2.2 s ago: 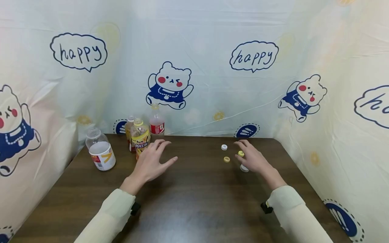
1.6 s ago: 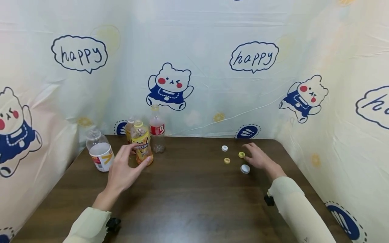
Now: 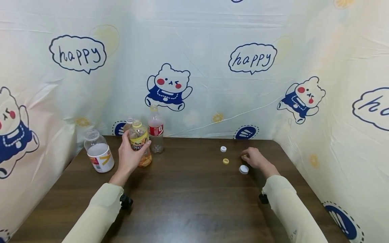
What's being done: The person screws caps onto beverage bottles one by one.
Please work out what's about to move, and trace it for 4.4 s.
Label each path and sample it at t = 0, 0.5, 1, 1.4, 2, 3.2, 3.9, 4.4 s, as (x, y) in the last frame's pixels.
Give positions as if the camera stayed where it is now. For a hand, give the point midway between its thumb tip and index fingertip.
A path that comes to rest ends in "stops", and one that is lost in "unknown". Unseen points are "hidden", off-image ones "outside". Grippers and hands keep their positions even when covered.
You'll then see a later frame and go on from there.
yellow-label iced tea bottle: (140, 144) (141, 144) (151, 146) (158, 148) (172, 149) (188, 152) stops
bright yellow bottle cap: (243, 156) (247, 151) (238, 146) (229, 146) (218, 146) (204, 138) (203, 141) (201, 141)
left hand: (133, 135) (135, 135) (148, 138) (157, 141) (170, 144) (186, 151) stops
right hand: (236, 157) (240, 152) (230, 147) (220, 148) (209, 148) (197, 139) (195, 142) (194, 142)

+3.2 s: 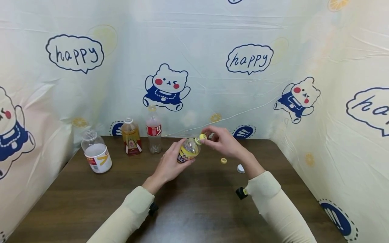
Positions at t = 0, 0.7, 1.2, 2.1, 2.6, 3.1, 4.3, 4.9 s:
right hand: (195, 139) (194, 142) (193, 142) (194, 144) (192, 144) (193, 147) stops

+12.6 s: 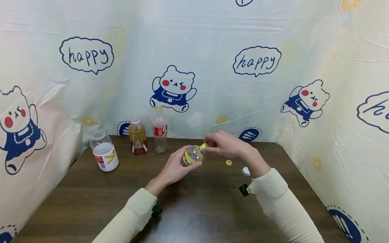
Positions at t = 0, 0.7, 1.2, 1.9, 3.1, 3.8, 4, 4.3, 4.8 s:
yellow-label iced tea bottle: (191, 157) (191, 157) (189, 157) (190, 157) (189, 153) (192, 146) (194, 141) (195, 138) (196, 133)
bright yellow bottle cap: (204, 147) (204, 148) (201, 146) (203, 147) (200, 142) (196, 129) (197, 125) (199, 122) (198, 117)
left hand: (192, 155) (191, 155) (190, 155) (191, 155) (189, 150) (190, 137) (192, 133) (192, 129) (192, 124)
right hand: (198, 151) (196, 151) (195, 150) (195, 150) (199, 147) (225, 158) (227, 161) (227, 161) (223, 159)

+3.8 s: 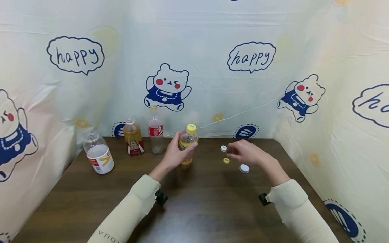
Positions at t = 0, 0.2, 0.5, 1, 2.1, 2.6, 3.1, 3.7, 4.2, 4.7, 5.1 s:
yellow-label iced tea bottle: (188, 145) (190, 140) (191, 137) (192, 132) stops
bright yellow bottle cap: (191, 128) (193, 125) (194, 120) (193, 116) stops
clear red-label cola bottle: (156, 131) (156, 131) (156, 131) (156, 131) (156, 131) (156, 131) (156, 131) (155, 130) (156, 131) (159, 134) (161, 140)
golden yellow bottle cap: (226, 161) (226, 161) (226, 161) (226, 161) hidden hidden (226, 162) (223, 153) (224, 148) (220, 146) (215, 146)
left hand: (185, 137) (187, 133) (188, 129) (187, 123) (180, 123) (161, 124) (149, 118) (149, 121) (151, 121) (156, 126) (160, 131)
right hand: (221, 157) (224, 159) (224, 159) (220, 157) (217, 164) (219, 163) (220, 164) (217, 155) (218, 151) (214, 148) (209, 149)

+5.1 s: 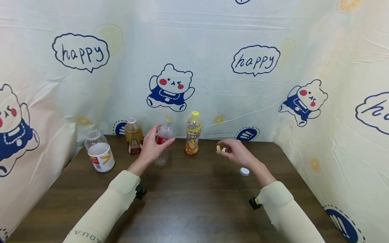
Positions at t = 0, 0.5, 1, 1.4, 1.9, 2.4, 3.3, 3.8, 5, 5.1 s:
clear red-label cola bottle: (163, 140) (166, 143) (173, 147) (178, 150) (182, 153) (185, 154) (186, 156) stops
golden yellow bottle cap: (218, 148) (215, 142) (208, 136) (204, 133) (199, 132) (199, 133) (200, 135) stops
left hand: (162, 131) (165, 133) (173, 140) (178, 143) (184, 147) (187, 149) stops
right hand: (211, 150) (207, 144) (200, 138) (197, 134) (193, 133) (192, 135) stops

